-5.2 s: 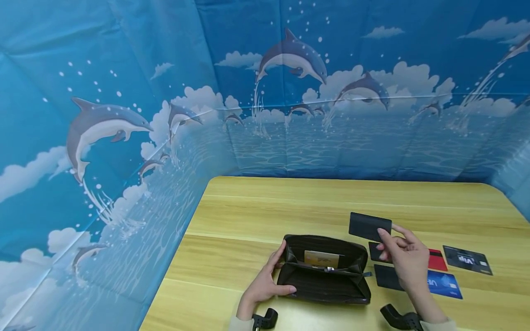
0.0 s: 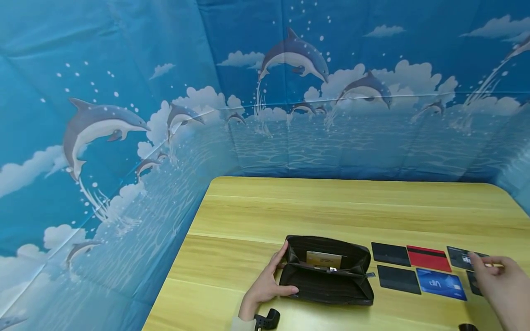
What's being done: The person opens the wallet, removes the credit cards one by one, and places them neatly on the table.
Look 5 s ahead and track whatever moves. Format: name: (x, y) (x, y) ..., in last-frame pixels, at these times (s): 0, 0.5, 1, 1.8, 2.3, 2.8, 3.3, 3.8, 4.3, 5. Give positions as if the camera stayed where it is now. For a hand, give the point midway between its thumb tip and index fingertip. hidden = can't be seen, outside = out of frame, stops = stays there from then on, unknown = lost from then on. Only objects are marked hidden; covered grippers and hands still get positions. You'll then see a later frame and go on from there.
right hand: (480, 253) (350, 253) (336, 254) (338, 253) stops

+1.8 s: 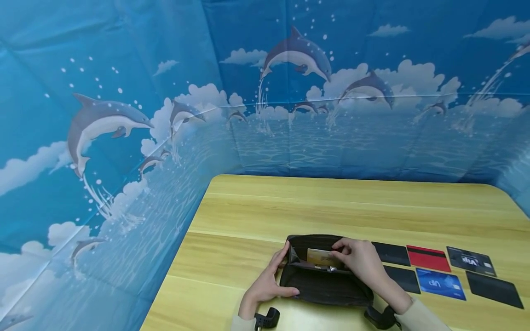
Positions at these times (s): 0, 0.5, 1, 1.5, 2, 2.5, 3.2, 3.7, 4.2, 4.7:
gold card: (323, 258) (323, 258) (323, 259) (323, 258) (325, 258) (324, 257) (322, 256) (320, 253) (320, 249) (324, 244)

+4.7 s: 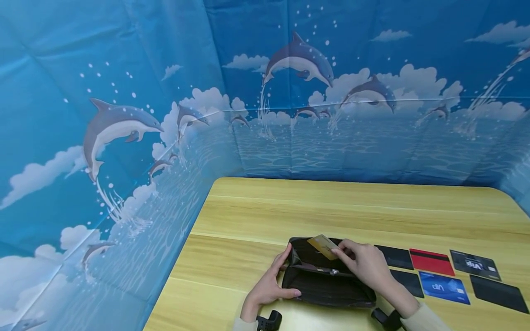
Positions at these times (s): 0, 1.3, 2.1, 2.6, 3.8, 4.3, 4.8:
gold card: (326, 247) (341, 239) (379, 244) (399, 257) (408, 306) stops
right hand: (343, 255) (352, 241) (391, 239) (415, 250) (421, 297) (425, 307) (427, 308)

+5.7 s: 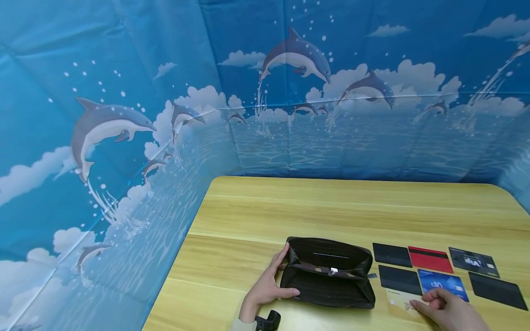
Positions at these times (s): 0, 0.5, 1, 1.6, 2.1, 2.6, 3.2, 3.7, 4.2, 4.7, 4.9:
right hand: (424, 306) (422, 294) (385, 255) (338, 249) (330, 252) (334, 249) (337, 250) (339, 253) stops

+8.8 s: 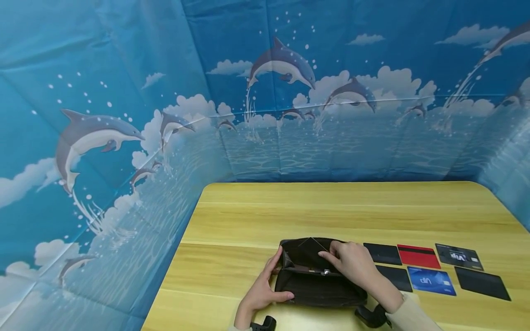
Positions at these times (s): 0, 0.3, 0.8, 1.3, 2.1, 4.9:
plain black card: (316, 252) (317, 251) (317, 251) (321, 247) (336, 243) hidden
right hand: (335, 258) (334, 257) (334, 257) (337, 250) (350, 238) unknown

